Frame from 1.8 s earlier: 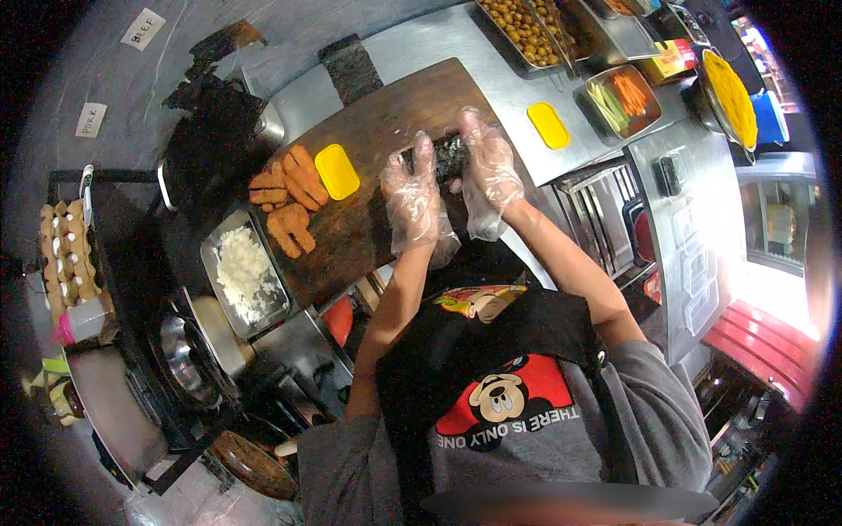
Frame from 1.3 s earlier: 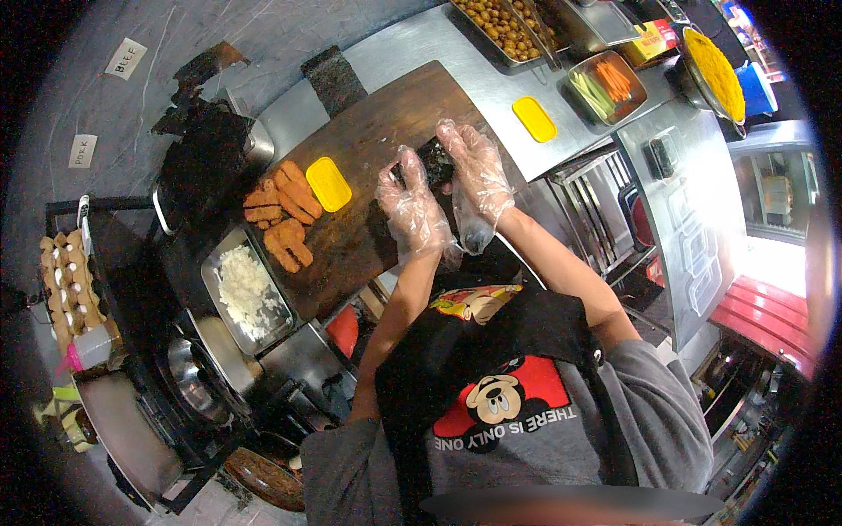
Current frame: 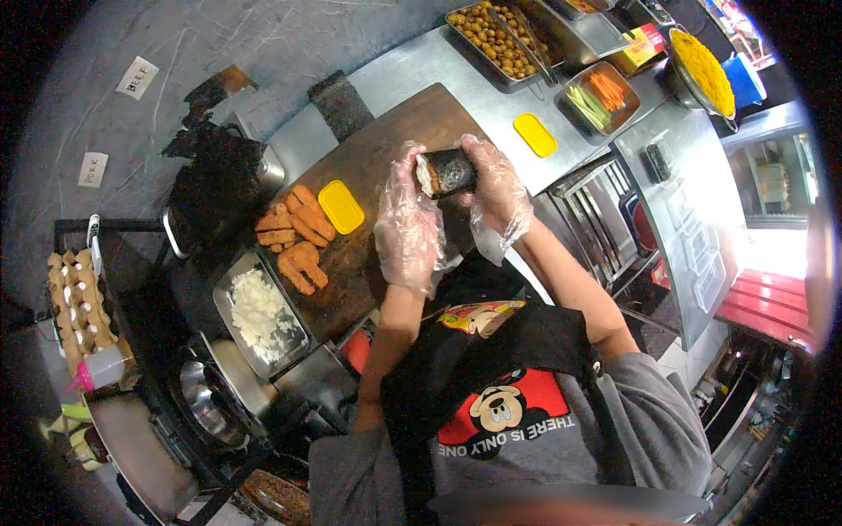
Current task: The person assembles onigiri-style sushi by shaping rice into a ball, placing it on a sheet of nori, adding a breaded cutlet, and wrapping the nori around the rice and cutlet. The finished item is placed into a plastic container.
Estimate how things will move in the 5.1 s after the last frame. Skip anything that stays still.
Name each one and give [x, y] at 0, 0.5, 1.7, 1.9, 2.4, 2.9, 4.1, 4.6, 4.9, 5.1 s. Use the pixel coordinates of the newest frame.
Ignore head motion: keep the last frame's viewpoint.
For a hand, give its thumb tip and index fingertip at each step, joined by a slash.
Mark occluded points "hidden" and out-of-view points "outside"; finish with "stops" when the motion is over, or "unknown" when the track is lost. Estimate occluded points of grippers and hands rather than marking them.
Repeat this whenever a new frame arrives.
nori-wrapped rice and cutlet roll: [447, 172] [452, 160] [441, 165] [452, 170] [579, 183] [662, 158] [647, 154] stops
left hand: [434, 188]/[409, 147] [423, 169]/[416, 150] [408, 160]/[428, 156] [419, 162]/[443, 158] [579, 159]/[567, 161] [645, 116]/[638, 132] [631, 166]/[618, 145] [629, 162]/[617, 145] stops
right hand: [466, 138]/[454, 145] [474, 130]/[469, 133] [495, 140]/[463, 150] [483, 168]/[475, 159] [592, 183]/[587, 170] [671, 160]/[666, 157] [656, 158]/[650, 150] [649, 162]/[650, 144] [645, 162]/[645, 146] [651, 155]/[646, 145]

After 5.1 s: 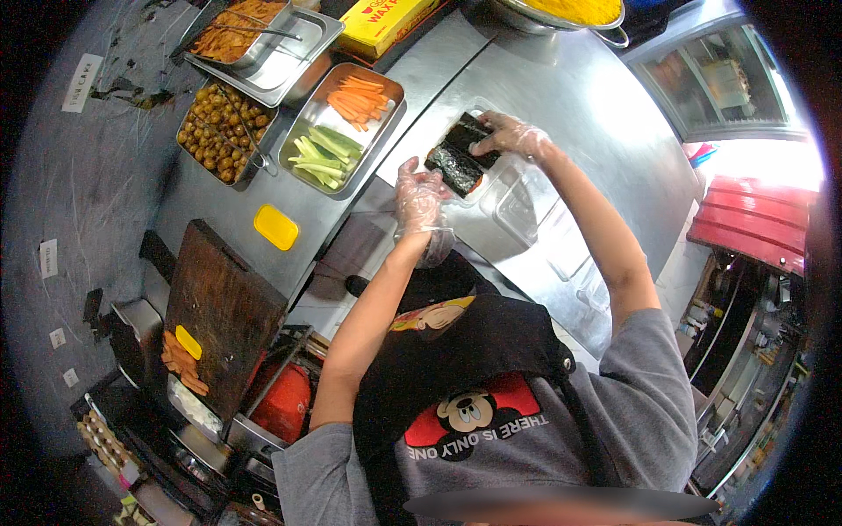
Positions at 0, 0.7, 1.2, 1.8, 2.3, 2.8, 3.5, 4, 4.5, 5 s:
nori-wrapped rice and cutlet roll: [472, 138] [445, 165] [411, 188] [414, 173] [425, 167] [415, 164] [451, 131] [490, 135] [476, 146] [478, 146]
left hand: [435, 176]/[415, 158] [425, 190]/[411, 184] [389, 188]/[377, 197] [395, 160]/[393, 162] [397, 161]/[389, 148] [425, 170]/[424, 144] [452, 129]/[451, 122] [440, 146]/[428, 122] [438, 180]/[421, 149] [457, 176]/[447, 145]
right hand: [475, 150]/[478, 128] [431, 194]/[427, 151] [406, 206]/[397, 159] [423, 160]/[406, 144] [457, 131]/[413, 135] [425, 137]/[417, 109] [457, 129]/[451, 118] [483, 135]/[483, 123] [475, 143]/[478, 130] [505, 143]/[492, 122]

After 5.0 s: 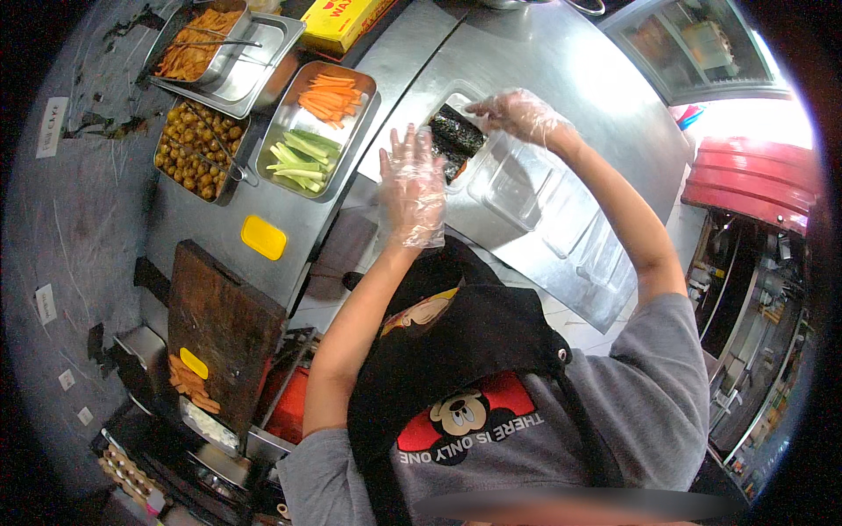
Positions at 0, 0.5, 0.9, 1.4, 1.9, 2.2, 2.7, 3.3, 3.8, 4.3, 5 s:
nori-wrapped rice and cutlet roll: [457, 130] [450, 131] [434, 117] [434, 117] [434, 117] [434, 117] [434, 117] hidden hidden hidden hidden
blue and maroon pot holder: hidden hidden hidden hidden [447, 503] [447, 503] [447, 503] [447, 503] [447, 503] [444, 494] [513, 519]
left hand: [438, 163]/[424, 133] [450, 167]/[439, 142] [448, 189]/[446, 168] [448, 163]/[449, 154] [366, 211]/[363, 205] [239, 372]/[236, 369] [234, 442]/[226, 410] [335, 473]/[327, 462] [468, 491]/[464, 484] [548, 467]/[544, 462] [537, 480]/[527, 478]
right hand: [484, 124]/[468, 103] [477, 140]/[458, 115] [504, 109]/[498, 93] [550, 122]/[547, 112] [495, 75]/[493, 59] [318, 217]/[305, 206] [189, 393]/[205, 389] [284, 453]/[287, 439] [424, 490]/[412, 494] [443, 483]/[435, 486] outside

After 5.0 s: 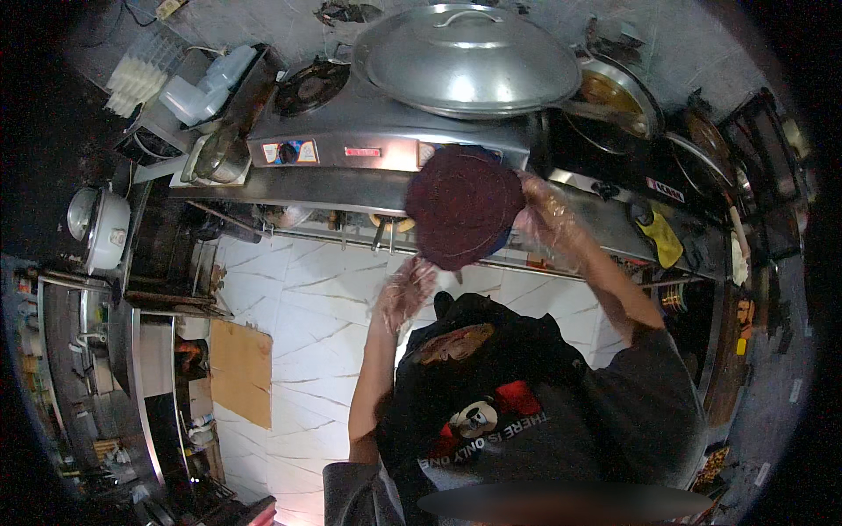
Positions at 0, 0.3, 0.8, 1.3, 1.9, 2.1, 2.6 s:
blue and maroon pot holder: [463, 206] [387, 193] outside [492, 17] [303, 0] [290, 37] [304, 54]
large domed metal wok lid: [467, 60] [467, 60] [467, 60] [477, 62] [316, 41] [308, 70] [300, 86]
wooden-handled spatula: [599, 114] [599, 114] [599, 114] [599, 114] [615, 99] [623, 63] [566, 83]
left hand: [402, 261]/[417, 255] [345, 207]/[364, 191] outside [493, 13]/[480, 7] [286, 3]/[276, 4] [277, 37]/[272, 36] [302, 50]/[297, 49]
right hand: [516, 181]/[496, 174] [473, 168]/[470, 170] [505, 211]/[506, 199] [620, 156]/[635, 122] [610, 85]/[626, 91] [639, 63]/[651, 53] [644, 123]/[646, 101]

